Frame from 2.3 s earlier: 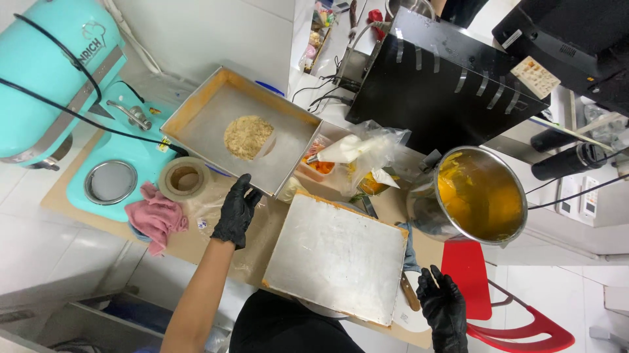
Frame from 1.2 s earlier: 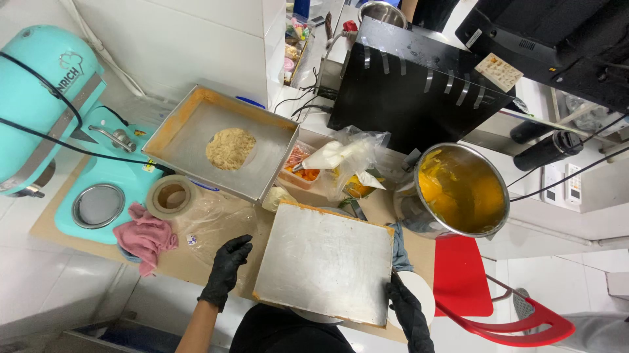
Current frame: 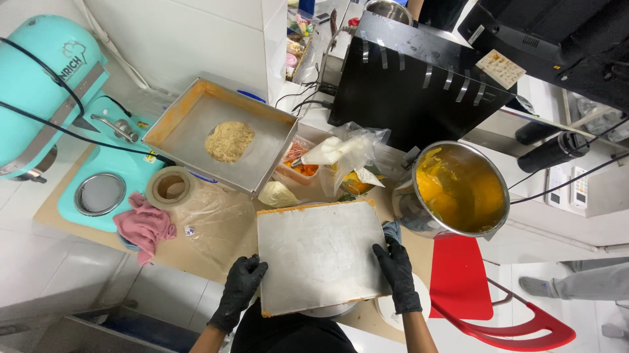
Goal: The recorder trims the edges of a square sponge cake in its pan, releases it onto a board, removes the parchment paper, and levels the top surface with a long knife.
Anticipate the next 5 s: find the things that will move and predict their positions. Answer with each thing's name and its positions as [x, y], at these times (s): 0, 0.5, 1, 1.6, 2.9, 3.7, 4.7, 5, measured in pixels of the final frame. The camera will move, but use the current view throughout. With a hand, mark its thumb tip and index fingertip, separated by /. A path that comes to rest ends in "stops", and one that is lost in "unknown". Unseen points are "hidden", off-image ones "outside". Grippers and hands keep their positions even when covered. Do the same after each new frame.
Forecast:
flat metal pan base plate: [322, 257] [322, 257] [323, 256] [309, 259] [296, 253] [289, 254] [291, 258] [291, 259]
long knife with wooden handle: [397, 288] [397, 288] [399, 288] [402, 288] [348, 347] [349, 327] outside outside
round metal cake turntable: [329, 310] [334, 310] [340, 307] [346, 299] [344, 252] [338, 238] [319, 220] [316, 219]
left hand: [265, 265]/[257, 265] [263, 268]/[255, 262] [266, 273]/[263, 262] [266, 302]/[256, 287] [264, 343]/[281, 289] [258, 344]/[306, 309] [310, 346]/[331, 293] [303, 322]/[316, 263]
right hand: [375, 246]/[386, 238] [394, 262]/[397, 255] [385, 276]/[395, 262] [407, 319]/[408, 308] outside [345, 352]/[335, 344] outside outside

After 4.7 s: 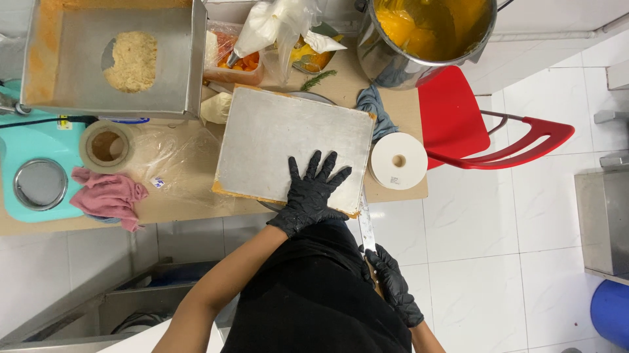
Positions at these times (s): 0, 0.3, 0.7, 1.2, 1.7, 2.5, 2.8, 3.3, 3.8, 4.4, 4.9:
flat metal pan base plate: [295, 150] [296, 151] [300, 155] [301, 156] [305, 155] [310, 144] [311, 144] [311, 147] [311, 144] [309, 142] [312, 136]
long knife with wooden handle: [368, 235] [382, 236] [391, 229] [372, 228] [353, 226] [341, 238] [343, 237] [354, 249] [368, 239] [361, 245] [369, 232]
round metal cake turntable: [310, 97] [306, 97] [304, 212] [315, 210] [272, 108] [258, 117] [255, 118] [253, 126] [251, 150] [268, 190] [278, 190]
left hand: [345, 220]/[349, 168] [331, 204]/[323, 145] [235, 138]/[235, 128] [235, 153]/[231, 140] [245, 177]/[232, 171] [265, 187]/[245, 188] [266, 187]/[245, 189] [235, 169]/[222, 159] [266, 204]/[258, 187] [296, 214]/[291, 196] [238, 142]/[226, 130]
right hand: [371, 252]/[361, 247] [391, 243]/[374, 240] [399, 240]/[384, 247] [375, 237]/[363, 246] [351, 232]/[343, 231] [340, 239]/[338, 235] [343, 239]/[340, 238] [352, 242]/[347, 241] [370, 241]/[359, 249] [360, 239]/[350, 243] [368, 227]/[362, 240]

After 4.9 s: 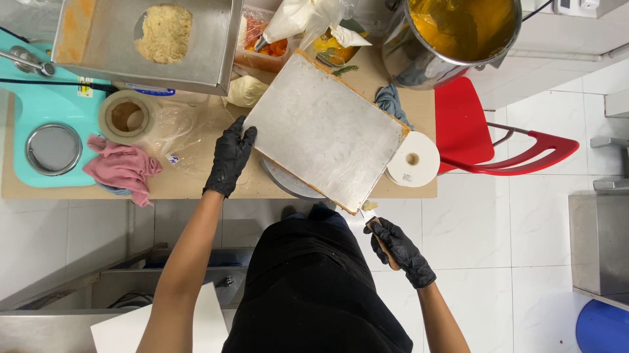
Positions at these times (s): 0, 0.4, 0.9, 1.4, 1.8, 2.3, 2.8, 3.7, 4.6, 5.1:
flat metal pan base plate: [325, 131] [322, 132] [320, 135] [320, 140] [321, 137] [318, 135] [322, 133] [317, 131] [316, 45] [131, 14]
long knife with wooden handle: [375, 227] [375, 227] [371, 222] [360, 218] [349, 217] [345, 215] [348, 215] [347, 231] [398, 188] [407, 181]
round metal cake turntable: [288, 181] [289, 184] [312, 196] [322, 199] [326, 196] [354, 186] [360, 180] stops
left hand: [253, 130]/[242, 119] [251, 138]/[239, 128] [257, 172]/[241, 159] [272, 186]/[248, 163] [275, 174]/[248, 155] [289, 189]/[256, 174] [282, 168]/[247, 157] [287, 184]/[249, 166] [227, 35]/[242, 22] [77, 36]/[85, 36]
right hand: [374, 222]/[367, 235] [377, 225]/[368, 234] [376, 226]/[364, 234] [362, 220]/[352, 228] [350, 220]/[341, 224] [347, 220]/[337, 223] [349, 221]/[341, 223] [352, 240]/[346, 240] [419, 231]/[403, 234] [421, 219]/[405, 224]

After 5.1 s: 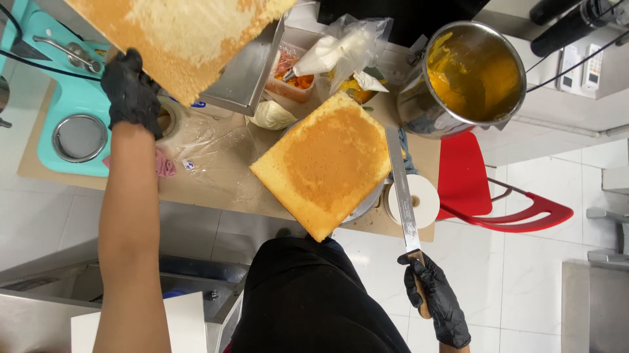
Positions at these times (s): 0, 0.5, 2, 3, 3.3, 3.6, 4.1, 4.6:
flat metal pan base plate: [182, 34] [174, 51] [162, 12] [201, 43] stops
long knife with wooden handle: [408, 221] [409, 222] [404, 216] [418, 209] [381, 196] [398, 226] [399, 243] [401, 243]
round metal cake turntable: [366, 204] [366, 204] [366, 204] [366, 204] [353, 211] [362, 207] [383, 185] [384, 183]
left hand: [131, 46]/[138, 47] [98, 69]/[103, 67] outside [225, 65]/[226, 37] [318, 199]/[334, 166] [326, 205]/[335, 172] [346, 192]/[352, 160] [346, 186]/[352, 155]
right hand: [417, 260]/[401, 262] [416, 256]/[401, 258] [405, 252]/[391, 253] [396, 254]/[397, 245] [371, 247]/[388, 229] [378, 273]/[384, 258] [392, 285]/[389, 270] [400, 286]/[393, 273]

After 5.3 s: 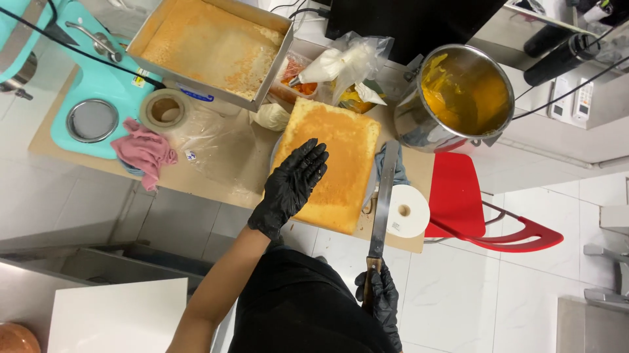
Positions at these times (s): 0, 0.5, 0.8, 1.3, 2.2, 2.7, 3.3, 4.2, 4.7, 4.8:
long knife with wooden handle: [379, 226] [366, 223] [366, 221] [365, 218] [364, 219] [366, 219] [366, 219] [375, 246] [373, 240] [375, 234]
round metal cake turntable: [371, 183] [371, 183] [371, 183] [371, 183] [371, 183] [371, 183] [371, 183] [375, 157] [373, 150] [373, 152]
left hand: [294, 152]/[312, 141] [309, 177]/[305, 160] [294, 164]/[289, 180] [303, 159]/[301, 177] [319, 164]/[327, 154] [308, 160]/[313, 175] [317, 193]/[322, 171] [327, 195]/[340, 167] stops
right hand: [376, 274]/[372, 259] [363, 269]/[358, 255] [363, 268]/[359, 254] [361, 266]/[357, 253] [360, 266]/[357, 253] [361, 267]/[359, 253] [361, 269]/[359, 254] [378, 281]/[373, 265] [373, 272]/[370, 257] [374, 267]/[371, 252]

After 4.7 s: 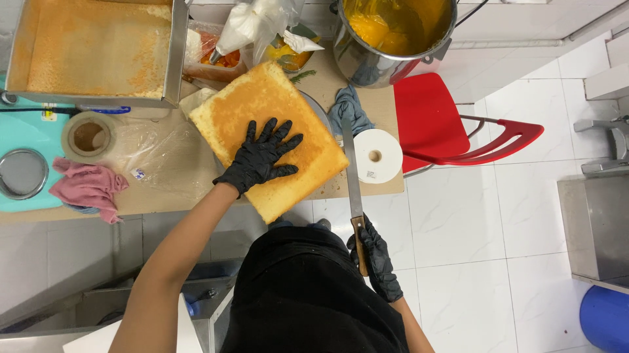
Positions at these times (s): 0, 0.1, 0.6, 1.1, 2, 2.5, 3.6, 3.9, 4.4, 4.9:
long knife with wooden handle: [355, 198] [355, 192] [358, 201] [358, 206] [354, 208] [349, 197] [354, 239] [359, 243] [362, 247] [362, 250]
round metal cake turntable: [318, 111] [319, 113] [310, 101] [305, 95] [292, 88] [283, 86] [280, 85] [279, 85] [277, 84] [271, 84]
left hand: [296, 171]/[297, 136] [297, 172]/[299, 136] [300, 166]/[296, 131] [304, 160]/[294, 126] [306, 152]/[294, 121] [306, 154]/[294, 123] [306, 149]/[291, 119] [306, 147]/[289, 118] [306, 145]/[289, 116] [306, 141]/[286, 114]
right hand: [363, 229]/[358, 214] [363, 225]/[358, 210] [366, 231]/[362, 216] [367, 235]/[363, 219] [363, 238]/[361, 219] [358, 219]/[354, 202] [364, 268]/[361, 249] [370, 273]/[368, 253] [373, 277]/[370, 258] [374, 276]/[371, 258]

